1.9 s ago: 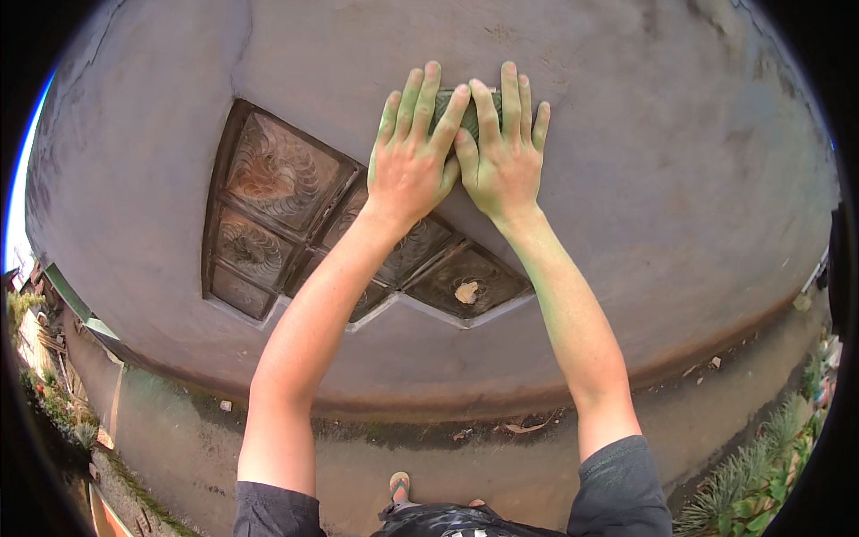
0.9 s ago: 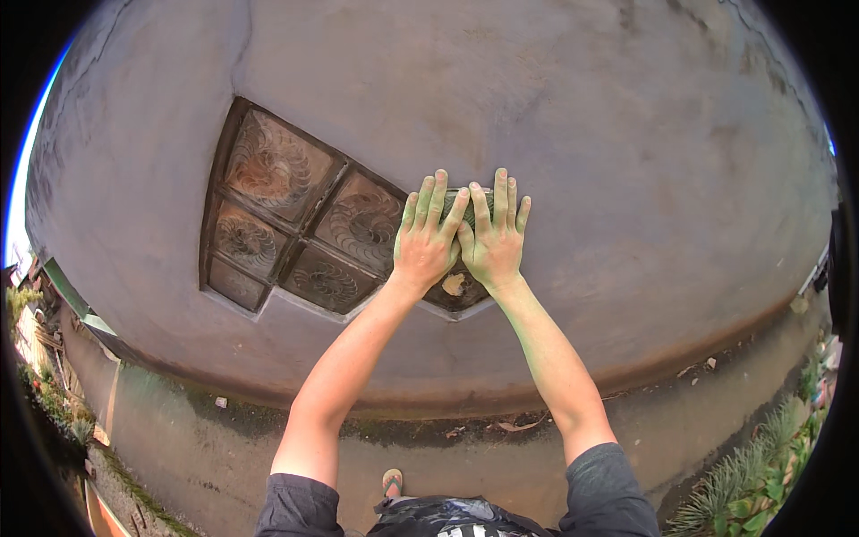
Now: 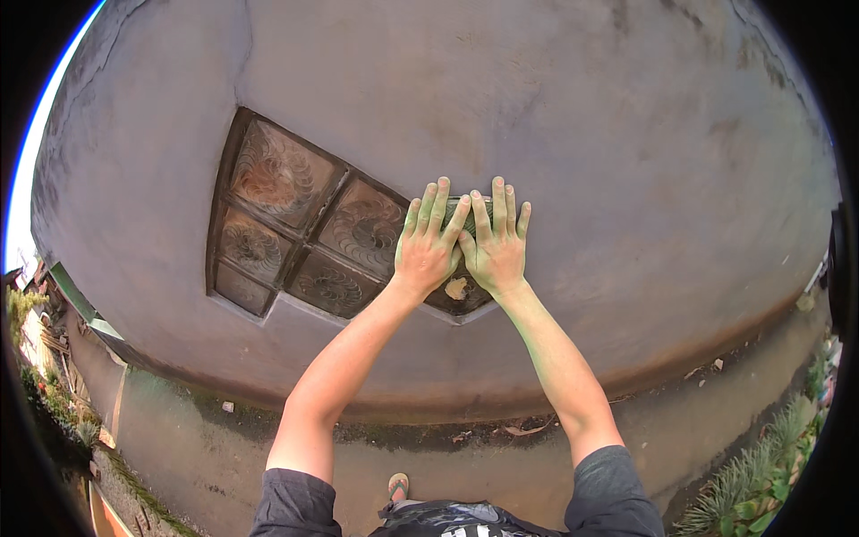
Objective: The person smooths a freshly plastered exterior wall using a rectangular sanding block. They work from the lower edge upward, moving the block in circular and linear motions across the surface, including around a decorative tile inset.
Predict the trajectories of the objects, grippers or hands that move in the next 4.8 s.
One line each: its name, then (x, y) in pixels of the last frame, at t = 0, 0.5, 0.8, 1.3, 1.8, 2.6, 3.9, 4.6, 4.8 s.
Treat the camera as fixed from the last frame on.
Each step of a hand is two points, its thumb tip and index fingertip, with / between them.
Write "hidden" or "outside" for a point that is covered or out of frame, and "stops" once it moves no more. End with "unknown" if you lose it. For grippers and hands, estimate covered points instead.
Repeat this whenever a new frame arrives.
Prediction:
green rectangular sanding block: (466, 217) (472, 215) (476, 213) (459, 217) (444, 221) (414, 165) (432, 197) (360, 139) (410, 173)
left hand: (458, 228)/(467, 190) outside (467, 220)/(477, 185) (424, 20)/outside (437, 231)/(435, 195) (415, 190)/(397, 149) (436, 216)/(417, 180) (371, 163)/(332, 126) (280, 98)/(245, 72)
right hand: (456, 225)/(471, 186) outside (466, 217)/(480, 181) (434, 6)/outside (434, 228)/(439, 190) (415, 186)/(411, 146) (434, 213)/(427, 175) (363, 157)/(342, 121) (267, 92)/(254, 54)

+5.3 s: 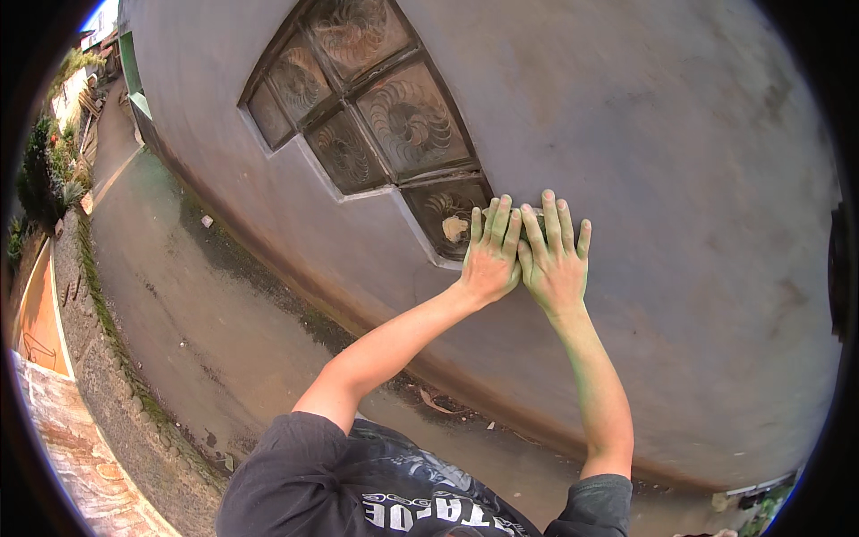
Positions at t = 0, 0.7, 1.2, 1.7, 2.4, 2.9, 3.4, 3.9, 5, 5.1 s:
green rectangular sanding block: (528, 228) (526, 240) (525, 248) (473, 29) (538, 286) (516, 2) (520, 219) (572, 97) (619, 53) (626, 49)
left hand: (521, 240)/(516, 203) outside (523, 256)/(511, 225) (484, 73)/(445, 22) (534, 289)/(526, 265) (512, 45)/outside (521, 237)/(506, 202) (565, 127)/(551, 69) (600, 75)/(613, 20) outside
right hand: (522, 231)/(524, 196) outside (520, 247)/(520, 216) (456, 43)/(453, 6) (534, 285)/(537, 260) (502, 17)/outside (516, 229)/(516, 196) (564, 111)/(566, 67) (604, 69)/(620, 28) outside

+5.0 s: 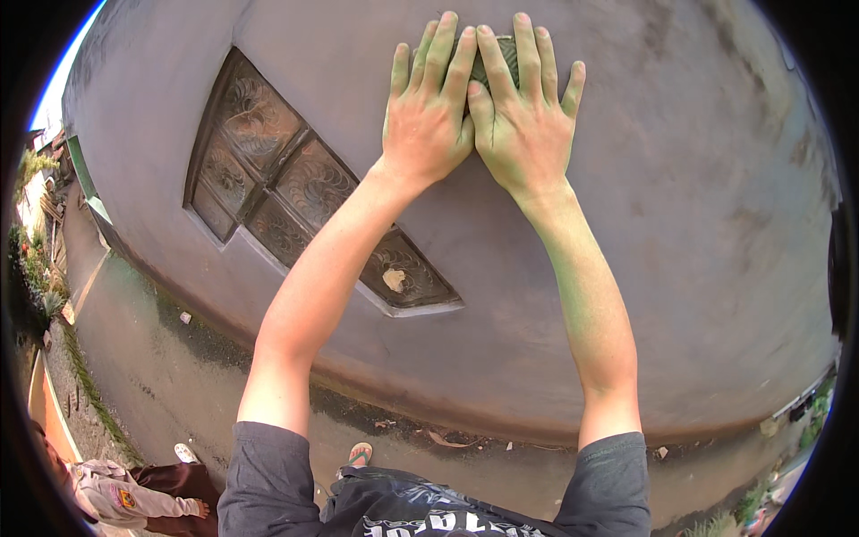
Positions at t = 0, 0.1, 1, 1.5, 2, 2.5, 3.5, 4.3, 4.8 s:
green rectangular sanding block: (486, 64) (492, 57) (533, 13) hidden hidden hidden hidden (556, 66) hidden
left hand: (476, 93)/(470, 35) (476, 4)/outside (512, 27)/outside (510, 122)/(525, 72) (530, 123)/(555, 63) (554, 24)/outside outside (546, 96)/(571, 35) outside
right hand: (475, 87)/(480, 39) outside (524, 11)/outside (524, 101)/(547, 49) (542, 100)/(557, 50) unknown

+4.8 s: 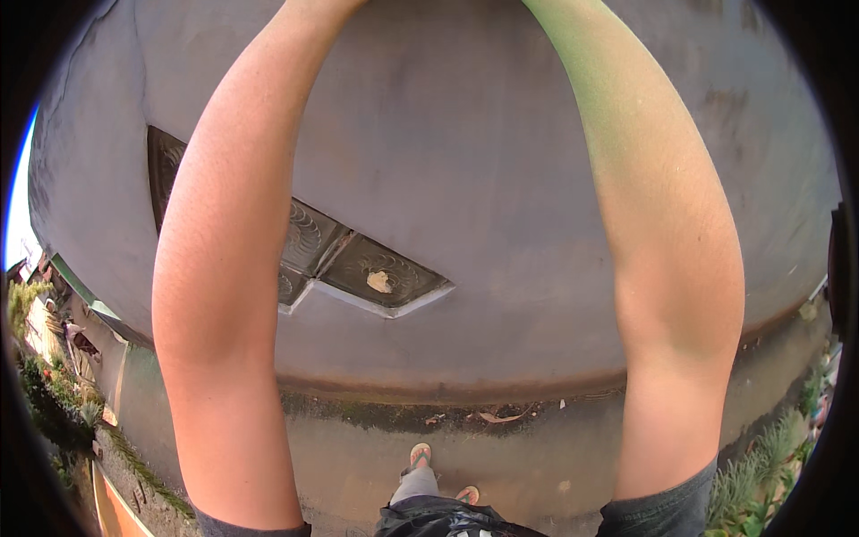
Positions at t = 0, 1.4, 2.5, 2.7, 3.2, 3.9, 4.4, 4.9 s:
green rectangular sanding block: hidden hidden hidden hidden outside (500, 235) (465, 257) (183, 124)

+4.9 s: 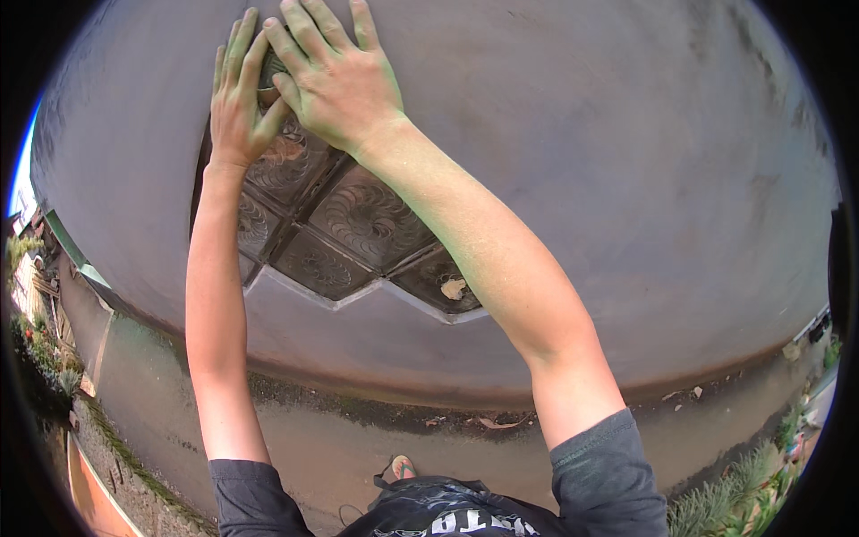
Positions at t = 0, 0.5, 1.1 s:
green rectangular sanding block: (278, 74) (491, 253) (432, 216)
left hand: (296, 83)/(278, 21) (483, 267)/(499, 234) (440, 240)/(436, 200)
right hand: (283, 82)/(280, 27) (491, 265)/(506, 234) (429, 237)/(449, 198)

